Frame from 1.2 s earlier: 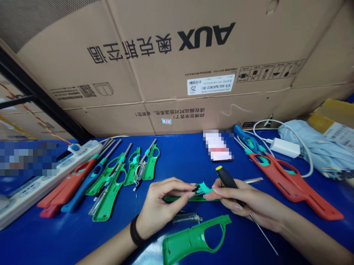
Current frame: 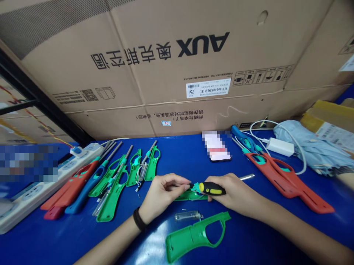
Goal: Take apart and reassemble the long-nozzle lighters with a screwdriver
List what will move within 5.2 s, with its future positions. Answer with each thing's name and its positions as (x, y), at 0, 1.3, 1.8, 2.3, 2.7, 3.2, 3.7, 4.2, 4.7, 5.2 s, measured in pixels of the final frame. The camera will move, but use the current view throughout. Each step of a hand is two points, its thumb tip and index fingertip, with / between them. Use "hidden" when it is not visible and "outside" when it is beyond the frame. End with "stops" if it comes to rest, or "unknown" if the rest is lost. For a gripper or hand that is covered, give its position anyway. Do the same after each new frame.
black and yellow screwdriver: (218, 190) (218, 196) (217, 196) (218, 192) (218, 192) (218, 197) (221, 199) (221, 198) (224, 196) (224, 196)
open green long-nozzle lighter: (202, 193) (203, 202) (202, 198) (202, 198) (202, 198) (202, 198) stops
left hand: (191, 187)/(191, 186) (193, 199)/(194, 197) (187, 198)/(193, 191) (189, 195)/(194, 194) (189, 195)/(192, 193) (190, 194)/(195, 193) (189, 196)/(196, 194) (190, 196)/(195, 191) (188, 195)/(195, 195) (189, 195)/(194, 196)
right hand: (209, 194)/(205, 198) (208, 201)/(208, 202) (210, 198)/(213, 201) (204, 198)/(205, 194) (205, 198)/(210, 196) (214, 202)/(212, 203) (216, 198)/(219, 205) (214, 199)/(218, 205) (218, 198)/(220, 202) (216, 198)/(217, 204)

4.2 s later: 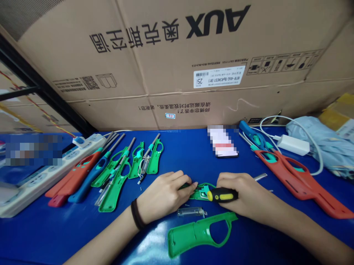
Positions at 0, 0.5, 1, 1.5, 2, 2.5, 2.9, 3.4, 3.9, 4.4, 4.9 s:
black and yellow screwdriver: (227, 195) (230, 193) (230, 193) (229, 190) (228, 190) (227, 187) (241, 186) (241, 188) (235, 190) (232, 188) (229, 184)
left hand: (194, 192)/(199, 186) (192, 190)/(199, 191) (192, 191)/(198, 192) (192, 190)/(198, 192) (196, 196)/(202, 193) (204, 196)/(202, 195) (202, 196)/(201, 194) (203, 196)/(201, 195) (203, 196)/(202, 196) (202, 197)/(212, 196) (204, 199)/(205, 202)
right hand: (219, 196)/(223, 203) (223, 195)/(226, 200) (222, 195)/(223, 201) (221, 192)/(221, 200) (220, 189)/(219, 195) (219, 188)/(213, 191) (230, 188)/(220, 186) (237, 190)/(226, 189) (230, 194)/(221, 193) (228, 192)/(220, 191) (218, 187)/(215, 188)

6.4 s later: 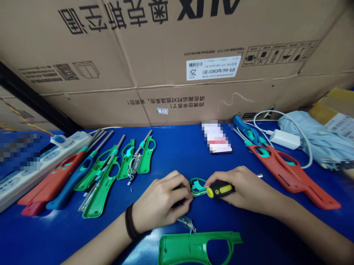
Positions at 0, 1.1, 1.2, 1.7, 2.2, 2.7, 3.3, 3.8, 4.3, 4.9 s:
black and yellow screwdriver: (225, 190) (222, 197) (221, 197) (220, 194) (225, 195) (225, 189) (223, 195) (223, 191) (217, 182) (230, 168)
left hand: (191, 199)/(193, 202) (190, 199)/(193, 201) (190, 198)/(193, 201) (190, 199)/(194, 201) (190, 199)/(193, 201) (191, 201)/(194, 200) (191, 202)/(196, 201) (192, 201)/(193, 202) (192, 203)/(193, 204) (190, 199)/(201, 183)
right hand: (221, 192)/(206, 189) (217, 197)/(207, 194) (216, 197)/(206, 194) (216, 195)/(204, 192) (221, 195)/(203, 194) (218, 193)/(206, 191) (222, 195)/(206, 195) (220, 194)/(204, 192) (203, 190)/(214, 195) (210, 166)/(214, 169)

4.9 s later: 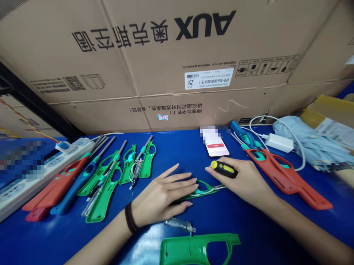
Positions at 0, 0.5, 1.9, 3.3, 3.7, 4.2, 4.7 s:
black and yellow screwdriver: (228, 171) (219, 184) (213, 185) (216, 183) (213, 178) (212, 172) (228, 164)
open green long-nozzle lighter: (204, 190) (199, 189) (209, 204) (208, 198) (204, 190) (204, 185) (203, 181)
left hand: (191, 202)/(201, 186) (191, 199)/(199, 183) (197, 209)/(195, 201) (193, 206)/(189, 207) (193, 197)/(187, 198) (194, 193)/(193, 186) (192, 190)/(192, 181)
right hand: (208, 170)/(212, 172) (205, 187)/(206, 186) (203, 203)/(216, 201) (204, 204)/(211, 199) (199, 193)/(202, 187) (197, 182)/(202, 172) (213, 172)/(214, 165)

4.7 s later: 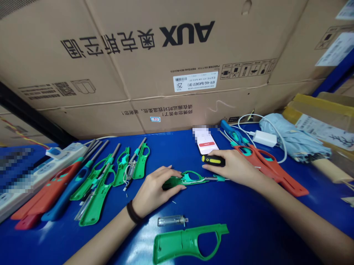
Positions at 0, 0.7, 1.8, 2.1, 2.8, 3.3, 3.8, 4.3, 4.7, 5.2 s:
black and yellow screwdriver: (217, 160) (220, 171) (219, 171) (219, 172) (217, 172) (216, 170) (215, 173) stops
left hand: (184, 187)/(183, 179) (183, 188)/(183, 178) (183, 188)/(183, 178) (184, 188)/(183, 178) (184, 188)/(183, 179) (184, 188)/(183, 178) (190, 185)/(191, 171) (190, 183)/(193, 180) (190, 181)/(194, 180) (183, 183)/(195, 182)
right hand: (204, 169)/(205, 163) (212, 181)/(213, 178) (207, 179)/(218, 179) (209, 181)/(216, 180) (207, 181)/(217, 179) stops

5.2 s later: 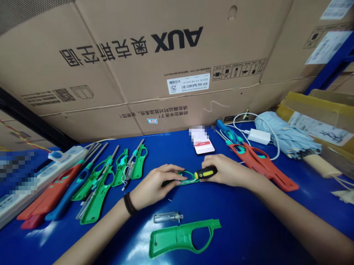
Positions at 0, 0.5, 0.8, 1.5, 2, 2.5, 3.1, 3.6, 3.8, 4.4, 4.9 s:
black and yellow screwdriver: (209, 173) (210, 174) (210, 174) (209, 173) (178, 174) (177, 175) (180, 176) (185, 174) stops
open green long-nozzle lighter: (189, 177) (189, 178) (187, 179) (187, 177) (184, 178) (182, 178) stops
clear lighter fuel tank: (167, 217) (167, 217) (167, 217) (161, 212) (156, 188) (156, 183) (159, 184) stops
left hand: (179, 182)/(189, 180) (160, 185)/(169, 184) (159, 224)/(166, 215) (158, 216)/(160, 212) (154, 191)/(154, 187) (154, 186)/(155, 182) (157, 189)/(159, 184) (159, 188)/(161, 184) stops
right hand: (202, 180)/(209, 178) (205, 179)/(211, 179) (207, 178)/(211, 179) (202, 181)/(198, 174) (177, 180)/(180, 180) (178, 181)/(179, 180) (179, 184)/(181, 185) stops

